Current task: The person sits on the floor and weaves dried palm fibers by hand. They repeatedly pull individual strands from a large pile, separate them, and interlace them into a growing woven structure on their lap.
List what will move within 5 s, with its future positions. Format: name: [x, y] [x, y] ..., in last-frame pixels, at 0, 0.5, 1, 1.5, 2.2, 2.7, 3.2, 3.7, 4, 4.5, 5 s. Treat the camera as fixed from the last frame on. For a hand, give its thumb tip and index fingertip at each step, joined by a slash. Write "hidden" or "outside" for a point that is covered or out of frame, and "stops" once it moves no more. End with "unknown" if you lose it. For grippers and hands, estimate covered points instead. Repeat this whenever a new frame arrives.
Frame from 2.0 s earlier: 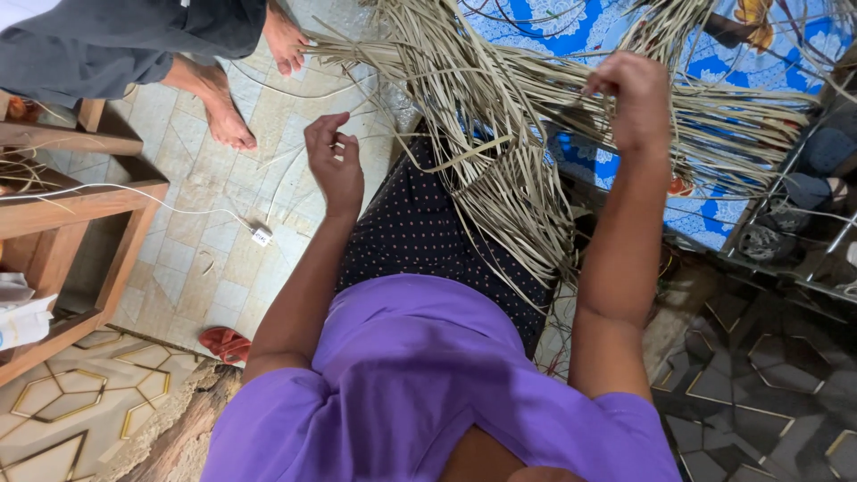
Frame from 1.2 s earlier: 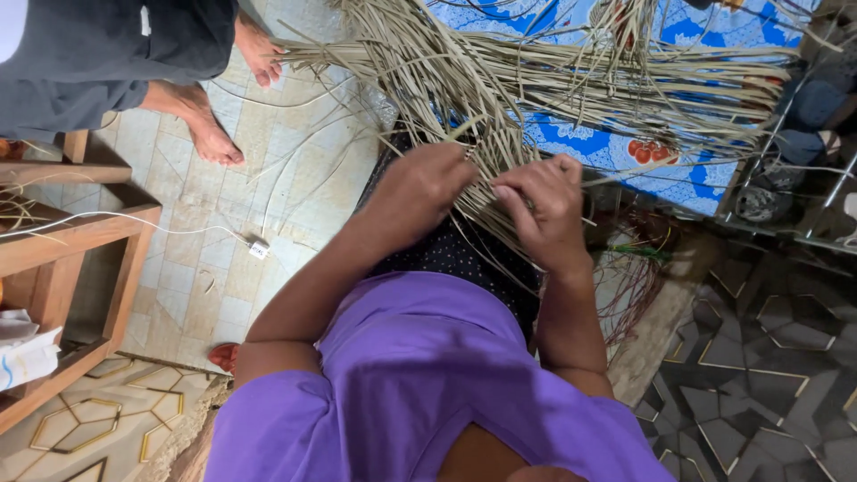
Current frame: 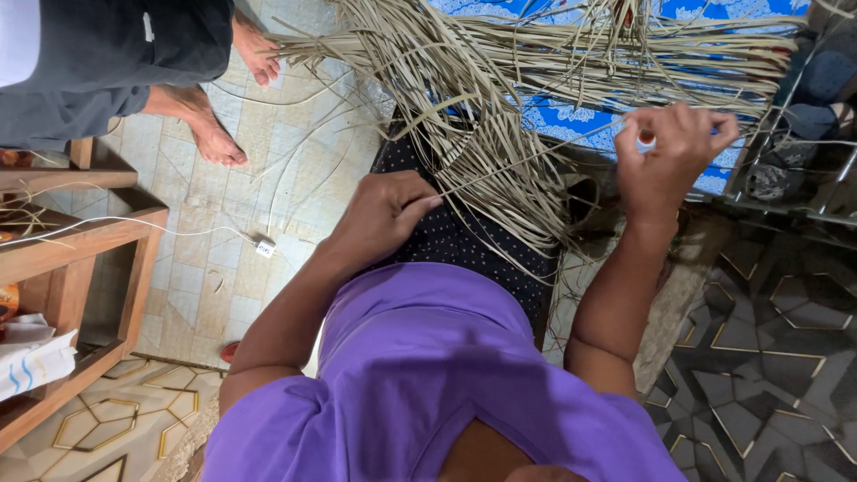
single dried palm strand: [502, 169] [458, 201] [475, 225] [466, 218] [456, 203] [528, 170] [492, 184] [451, 208] [456, 223] [462, 225] [451, 216]
left hand: [444, 201]/[432, 218] [460, 216]/[463, 225] [470, 235]/[474, 245] [452, 226]/[454, 233] [418, 224]/[418, 231] [472, 195]/[475, 178] [455, 215]/[447, 218] [450, 219]/[451, 226] [460, 228]/[454, 238] [428, 253]/[423, 260] [444, 221]/[441, 222]
right hand: [632, 121]/[625, 126] [463, 210]/[457, 199] [586, 165]/[573, 158] [531, 170]/[516, 156] [573, 150]/[561, 153] [481, 182]/[478, 181] [521, 166]/[513, 167] [483, 192]/[470, 169] [463, 217]/[453, 211] [673, 107]/[666, 88] [448, 216]/[444, 210]

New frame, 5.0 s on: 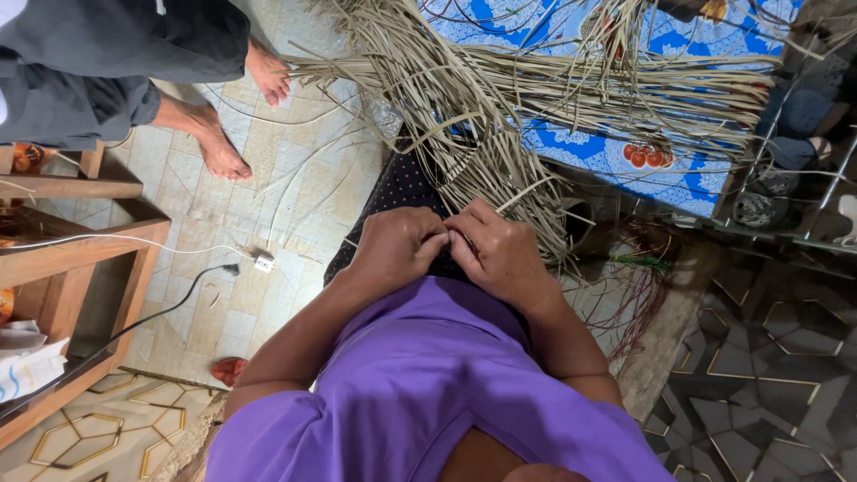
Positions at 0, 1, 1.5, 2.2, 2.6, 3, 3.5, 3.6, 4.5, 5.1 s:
single dried palm strand: [453, 233] [456, 194] [466, 184] [475, 205] [482, 209] [419, 216] [461, 184] [444, 192] [490, 215] [489, 186]
left hand: [446, 237]/[443, 239] [452, 199]/[460, 187] [412, 225]/[415, 225] [390, 255]/[388, 264] [385, 259]/[383, 272] [378, 246]/[375, 254] [469, 209]/[468, 200] [472, 213]/[469, 206] [488, 209]/[494, 201] [424, 196]/[428, 177]
right hand: [450, 232]/[446, 226] [462, 191]/[460, 188] [554, 138]/[547, 140] [621, 133]/[612, 133] [659, 133]/[650, 135] [670, 114]/[664, 129] [471, 222]/[460, 190] [475, 221]/[459, 204] [503, 212]/[492, 216] [540, 198]/[531, 201]

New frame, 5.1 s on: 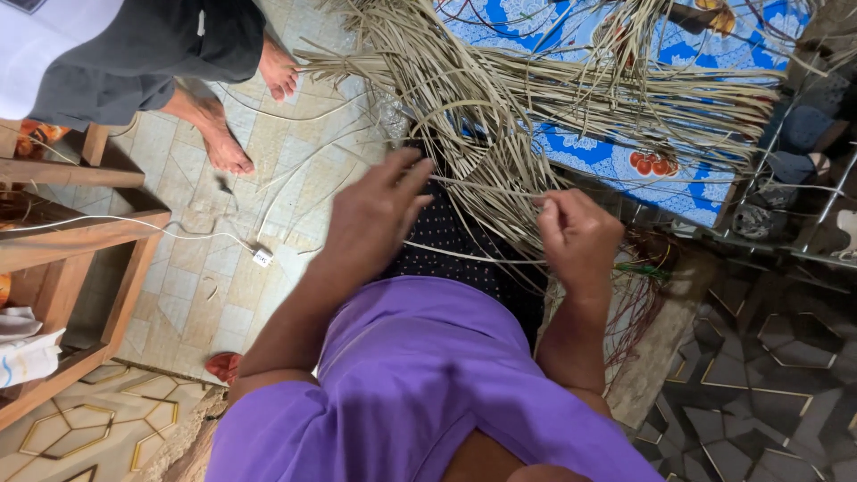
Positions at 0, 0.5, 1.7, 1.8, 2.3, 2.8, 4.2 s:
single dried palm strand: [495, 191] [489, 256] [477, 212] [449, 182] [471, 202] [518, 170] [515, 184]
left hand: [431, 199]/[436, 180] [446, 222]/[436, 233] [400, 235]/[397, 249] [413, 219]/[414, 229] [469, 180]/[476, 182] [478, 217]/[480, 224] [495, 133]/[488, 140]
right hand: [545, 205]/[536, 207] [546, 208]/[535, 212] [646, 170]/[645, 166] [663, 163]/[679, 141] [465, 221]/[464, 221] [503, 235]/[499, 229] [536, 249]/[539, 253]

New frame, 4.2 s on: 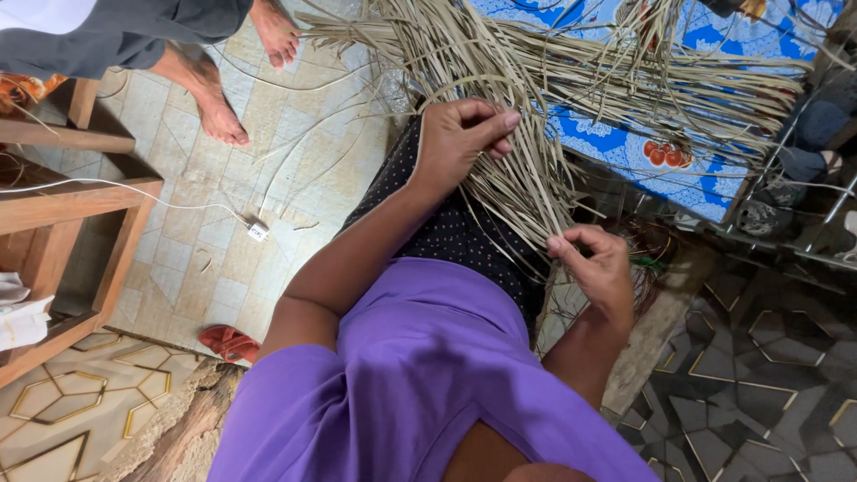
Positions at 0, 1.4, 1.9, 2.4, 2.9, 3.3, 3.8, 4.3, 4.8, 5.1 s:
single dried palm strand: [532, 174] [501, 120] [500, 112] [539, 86] [514, 89] [499, 84] [530, 102] [537, 131] [518, 125] [525, 120]
partly woven palm fiber piece: [498, 120] [498, 120] [498, 120] [498, 120] [498, 120] [498, 120] [498, 120] [522, 152] [516, 146] [516, 143]
left hand: [516, 120]/[507, 127] [506, 107]/[500, 124] [477, 84]/[476, 96] [503, 93]/[501, 93] [450, 21]/[450, 42] outside/[368, 5] [547, 139]/[544, 114] [538, 139]/[521, 132] [510, 122]/[503, 125] [512, 119]/[508, 125]
right hand: [547, 242]/[550, 246] [512, 149]/[508, 157] [519, 163]/[515, 166] [587, 164]/[584, 173] [591, 171]/[587, 180] [620, 173]/[611, 185] [570, 128]/[557, 140] [555, 119]/[540, 135] [527, 126]/[525, 125] [528, 116]/[538, 119]

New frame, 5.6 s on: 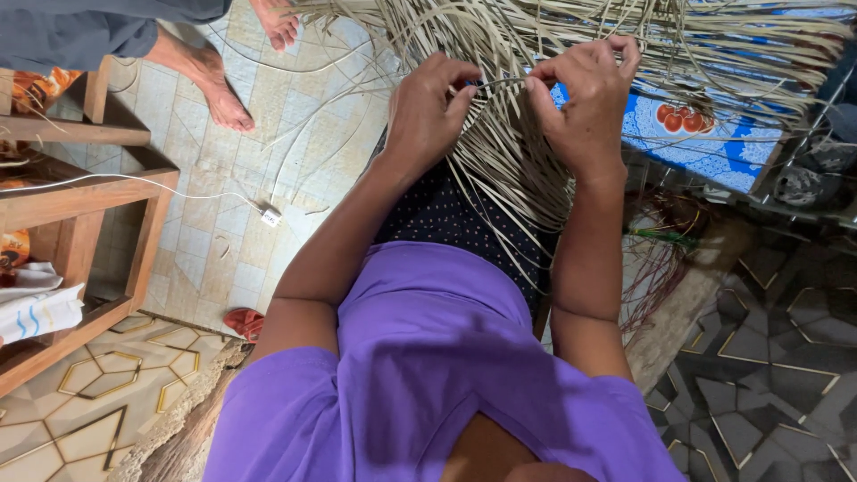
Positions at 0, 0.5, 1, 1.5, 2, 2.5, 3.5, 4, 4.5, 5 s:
single dried palm strand: [506, 82] [495, 93] [490, 91] [578, 68] [479, 118] [480, 103] [457, 71] [448, 57] [462, 67] [491, 85]
partly woven palm fiber piece: [489, 118] [483, 125] [481, 123] [484, 120] [474, 127] [477, 131] [474, 123] stops
left hand: [471, 89]/[481, 82] [475, 98]/[483, 100] [472, 97]/[477, 105] [461, 100]/[468, 117] [458, 103]/[469, 118] [472, 109]/[473, 122] [453, 98]/[461, 112] [458, 97]/[460, 109] [461, 94]/[463, 97] [453, 98]/[457, 106]
right hand: [530, 74]/[535, 85] [504, 87]/[512, 93] [495, 87]/[503, 90] [724, 26]/[733, 24] [487, 120]/[482, 120] [485, 102]/[482, 116] [465, 71]/[469, 70] [469, 74]/[462, 75] [483, 105]/[478, 112] [484, 116]/[484, 124]

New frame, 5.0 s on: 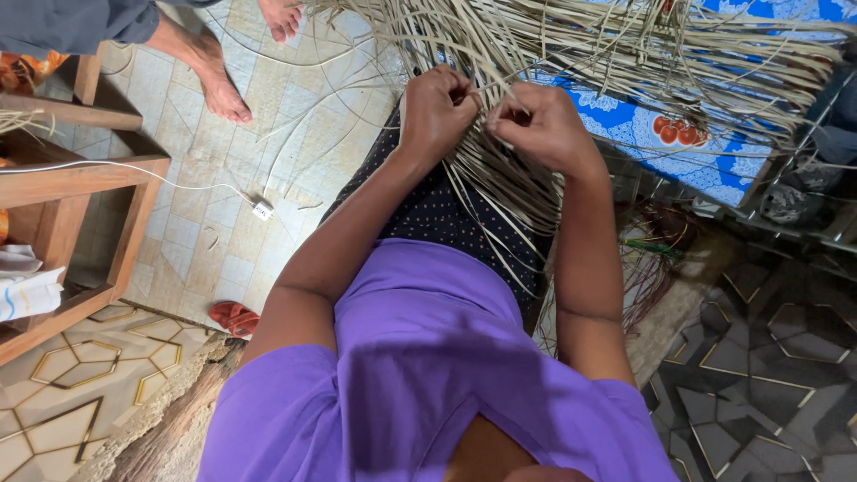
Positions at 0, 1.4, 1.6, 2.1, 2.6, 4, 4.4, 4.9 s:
single dried palm strand: [506, 91] [516, 61] [523, 53] [480, 65] [514, 66] [534, 50] [521, 49] [511, 34]
partly woven palm fiber piece: [482, 129] [494, 125] [496, 122] [495, 121] [491, 123] [503, 121] stops
left hand: [465, 102]/[469, 110] [480, 96]/[477, 105] [474, 93]/[474, 102] [476, 86]/[475, 102] [474, 87]/[469, 100] [487, 91]/[485, 104] [486, 85]/[495, 88] [490, 92]/[492, 102]
right hand: [497, 122]/[497, 129] [498, 62]/[503, 82] [509, 59]/[510, 68] [482, 70]/[487, 66] [502, 75]/[505, 82] [510, 52]/[521, 75] [503, 74]/[496, 66] [498, 40]/[511, 53]

